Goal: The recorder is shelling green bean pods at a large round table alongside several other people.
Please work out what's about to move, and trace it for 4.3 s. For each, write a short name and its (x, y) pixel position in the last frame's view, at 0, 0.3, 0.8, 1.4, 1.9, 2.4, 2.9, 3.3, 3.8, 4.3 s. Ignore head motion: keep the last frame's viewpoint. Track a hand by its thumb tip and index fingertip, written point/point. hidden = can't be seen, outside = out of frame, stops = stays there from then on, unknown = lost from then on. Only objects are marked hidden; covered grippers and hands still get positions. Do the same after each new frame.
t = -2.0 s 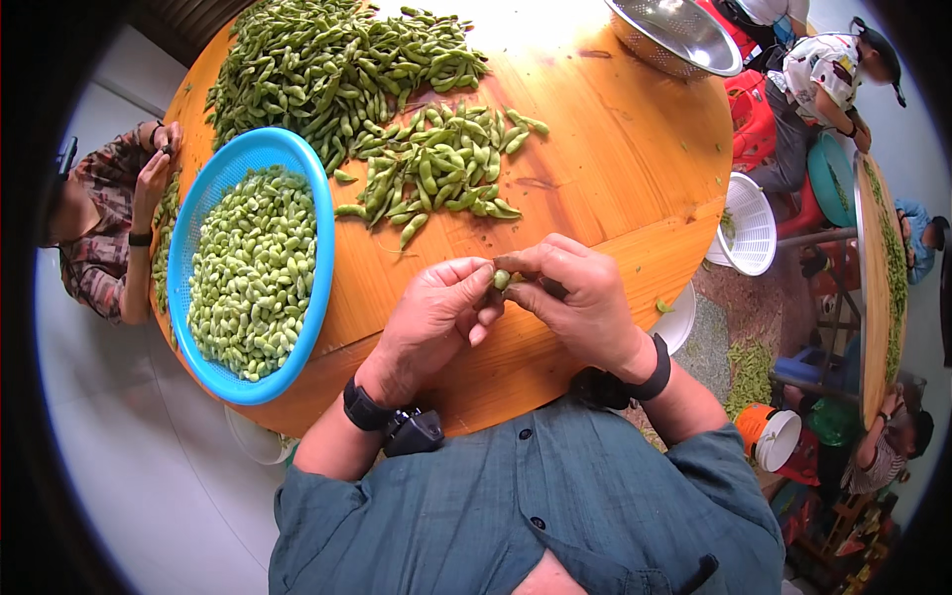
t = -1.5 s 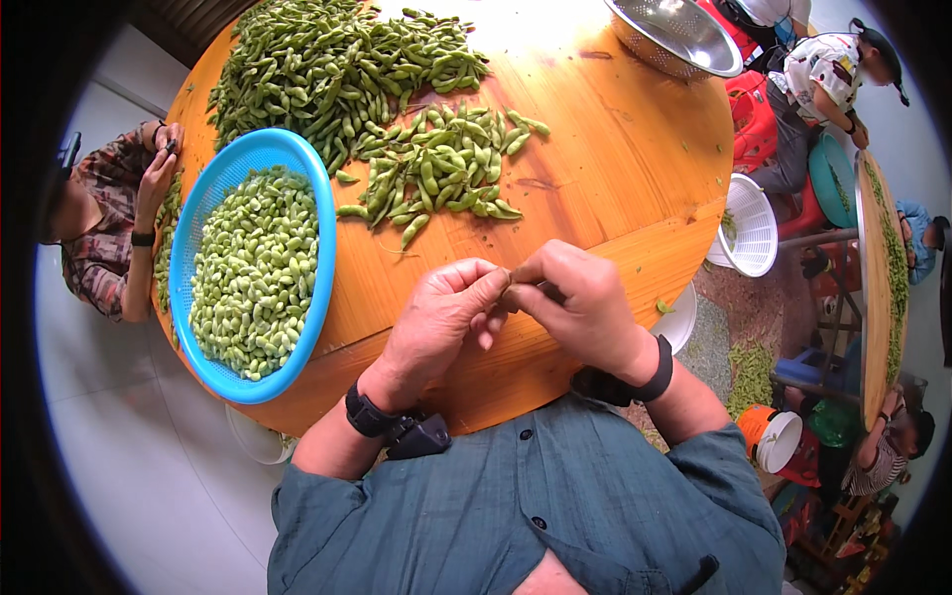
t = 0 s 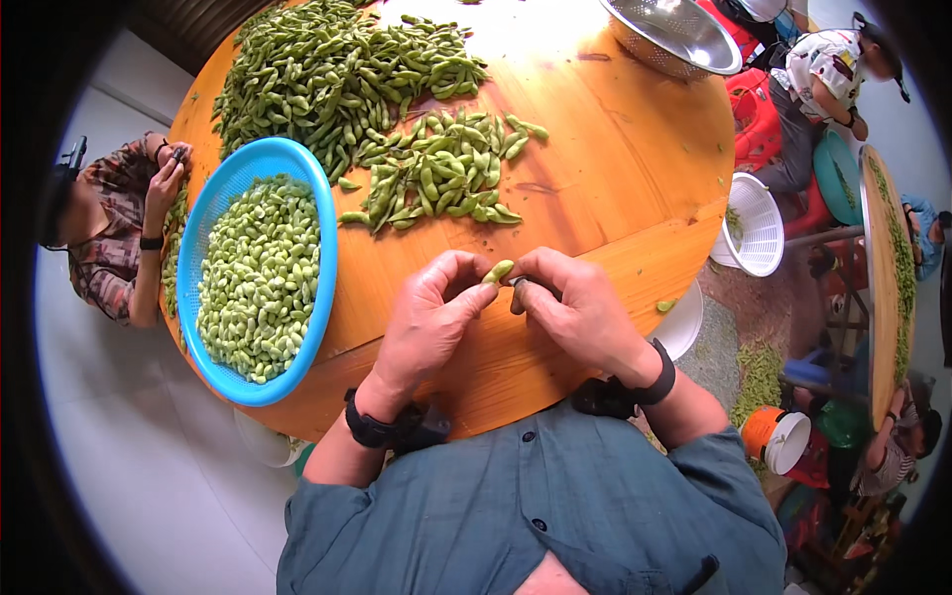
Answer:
green bean pod: (498, 272) (502, 276) (505, 278) (507, 275) (510, 283) (506, 285) (509, 281) (497, 270) (504, 283) (512, 292)
left hand: (491, 282)/(487, 279) (502, 294)/(491, 282) (505, 302)/(492, 289) (502, 297)/(490, 287) (501, 304)/(492, 293) (502, 298)/(498, 295) (492, 272)/(507, 283) (479, 265)/(498, 283) (498, 274)/(516, 304) (497, 274)/(507, 281)
right hand: (523, 286)/(512, 280) (523, 283)/(512, 278) (524, 291)/(516, 289) (524, 284)/(520, 282) (523, 281)/(518, 277) (523, 288)/(519, 285) (533, 287)/(534, 286) (522, 295)/(538, 281) (512, 291)/(530, 288) (529, 278)/(528, 278)

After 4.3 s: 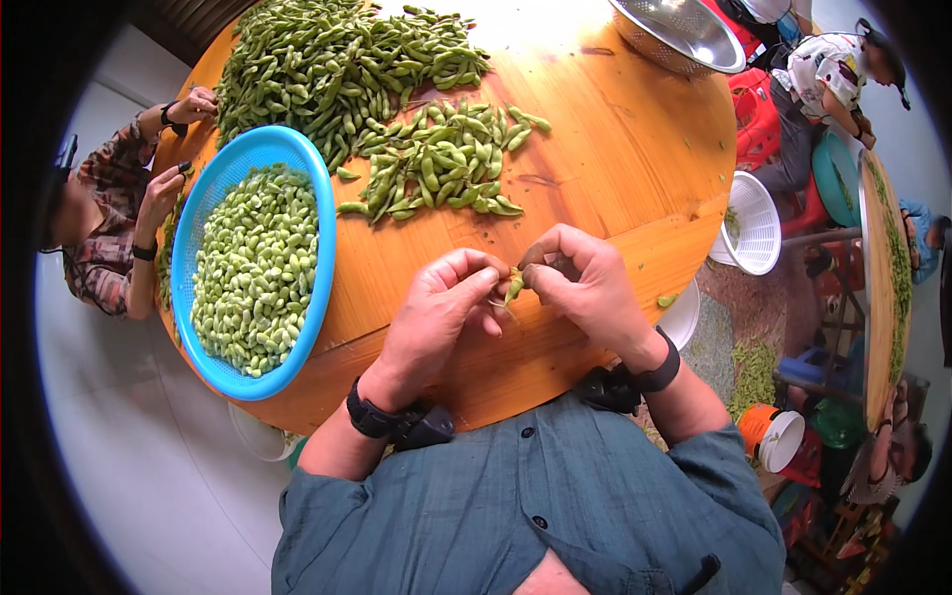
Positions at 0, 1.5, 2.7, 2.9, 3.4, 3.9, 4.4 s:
green bean pod: hidden hidden hidden (488, 207) (504, 234) (535, 255) (525, 268)
left hand: (497, 267)/(508, 274) (504, 275)/(510, 296) (364, 264)/(361, 247) (484, 229)/(493, 202) (490, 232)/(494, 238) (499, 269)/(496, 258) (514, 274)/(507, 268)
right hand: (530, 271)/(529, 271) (521, 291)/(525, 277) (678, 285)/(682, 279) (694, 317)/(700, 300) (567, 267)/(556, 249) (552, 258)/(549, 251) (531, 277)/(532, 261)

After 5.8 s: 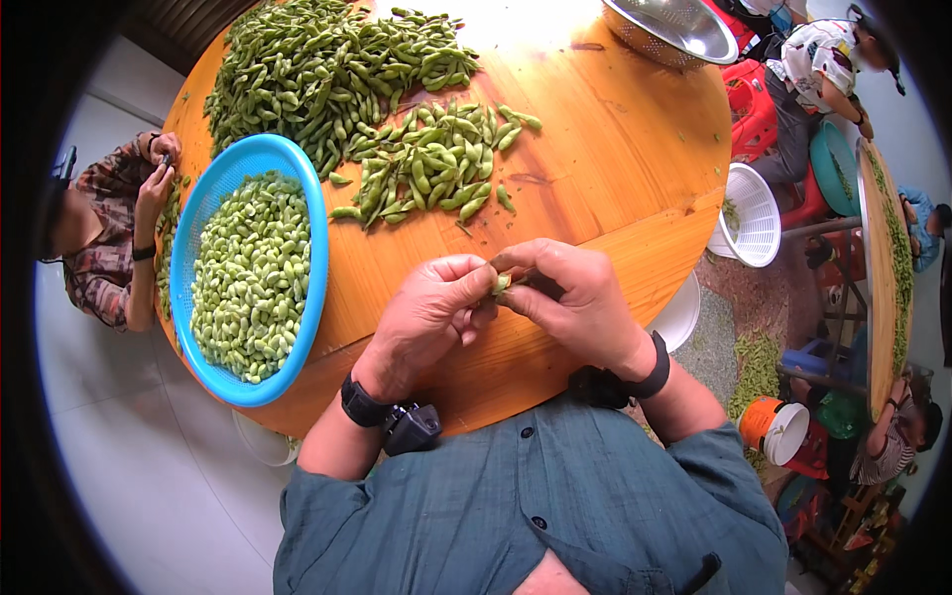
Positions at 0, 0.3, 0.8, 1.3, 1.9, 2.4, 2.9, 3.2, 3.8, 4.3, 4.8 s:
green bean pod: (501, 281) (510, 276) (563, 293) hidden hidden hidden hidden hidden hidden hidden hidden
green bean pod: (504, 198) (504, 198) (504, 198) (504, 198) (505, 248) (507, 261) (497, 262) (491, 258) (485, 256) (484, 254) (537, 227)
left hand: (484, 261)/(494, 283) (502, 267)/(502, 283) (340, 285)/(337, 277) (450, 238)/(474, 208) (497, 247)/(495, 250) (497, 269)/(494, 262) (486, 262)/(486, 259) (483, 257)/(480, 262) (466, 238)/(482, 258) (475, 247)/(491, 272) (275, 287)/(266, 273)
right hand: (503, 286)/(517, 276) (516, 279)/(517, 274) (575, 298)/(569, 286) (682, 350)/(671, 333) (549, 261)/(544, 233) (518, 262)/(518, 257) (510, 265)/(511, 261) (504, 262)/(504, 259) (490, 256)/(502, 246) (492, 263)/(502, 254) (503, 265)/(503, 262)

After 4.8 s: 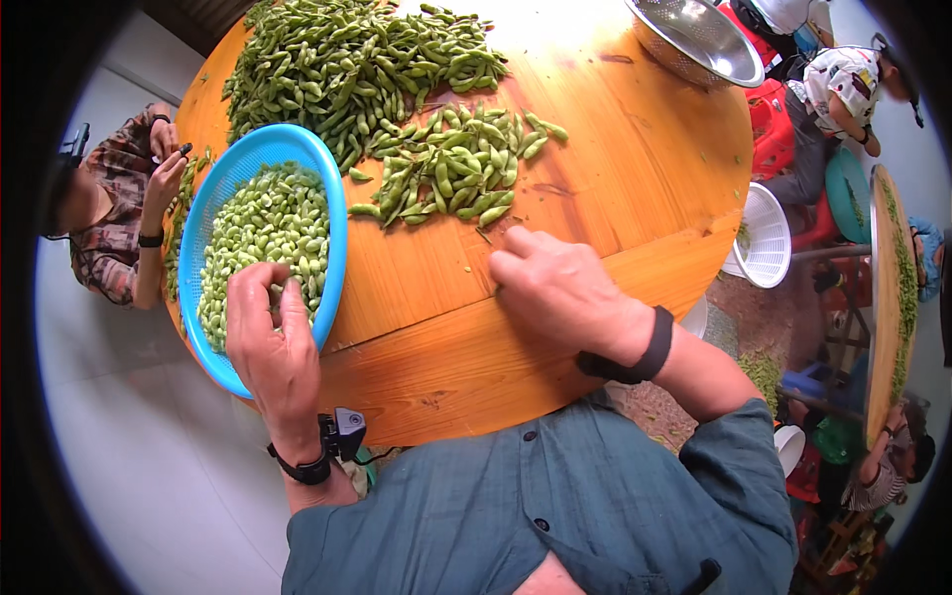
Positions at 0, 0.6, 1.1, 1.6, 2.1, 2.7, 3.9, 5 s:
green bean pod: (558, 240) (618, 214) (618, 214) (618, 214) (618, 214) (618, 214) hidden hidden
green bean pod: (492, 214) (501, 223) (514, 262) (517, 275) (512, 282) (504, 280) (624, 210) (624, 210)
green bean pod: hidden hidden (495, 212) (495, 212) (495, 212) (495, 212) (495, 212) (520, 264)
left hand: (290, 283)/(281, 269) (490, 232)/(486, 211) (505, 271)/(502, 272) (505, 282)/(501, 279) (508, 280)/(499, 283) (485, 254)/(504, 275) (312, 274)/(307, 248) (507, 263)/(505, 263)
right hand: (519, 274)/(519, 271) (572, 251)/(562, 234) (532, 265)/(528, 249) (529, 275)/(529, 270) (524, 283)/(519, 284) (514, 281)/(526, 270) (634, 214)/(631, 181) (537, 266)/(532, 241)

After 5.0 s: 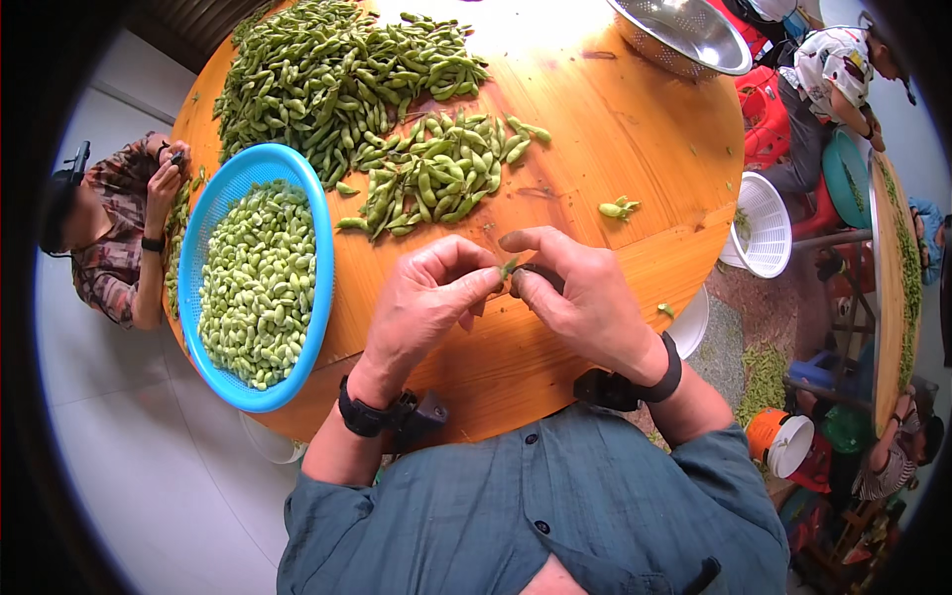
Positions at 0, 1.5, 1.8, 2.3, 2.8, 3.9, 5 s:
green bean pod: (507, 269) (501, 288) (497, 283) (499, 274) (494, 274) (507, 264) (637, 194)
left hand: (493, 269)/(492, 270) (483, 279)/(487, 279) (478, 273)/(486, 273) (488, 264)/(493, 272) (477, 246)/(496, 269) (485, 258)/(496, 274) (454, 230)/(445, 219)
right hand: (524, 271)/(517, 246) (510, 289)/(516, 285) (509, 284)/(512, 284) (507, 279)/(511, 286) (503, 275)/(512, 260) (524, 265)/(521, 260) (560, 261)/(548, 245)

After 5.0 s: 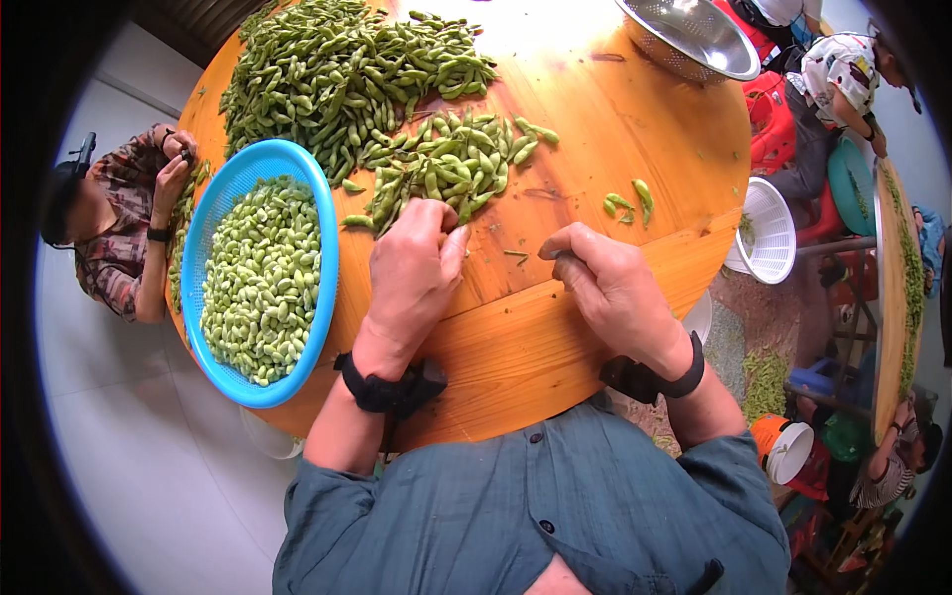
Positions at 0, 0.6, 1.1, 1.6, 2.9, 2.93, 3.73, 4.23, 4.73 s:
left hand: (459, 229)/(450, 219) (500, 270)/(506, 275) (501, 271)/(505, 269) (511, 281)/(504, 271) (500, 267)/(509, 273) (499, 267)/(509, 273) (507, 273)/(507, 283) (508, 270)/(510, 272) (509, 275)/(515, 275)
right hand: (564, 263)/(553, 247) (533, 270)/(528, 257) (539, 270)/(537, 254) (535, 275)/(532, 260) (537, 277)/(534, 272) (536, 276)/(534, 272) (531, 276)/(527, 285) (537, 271)/(537, 264) (540, 274)/(537, 269)

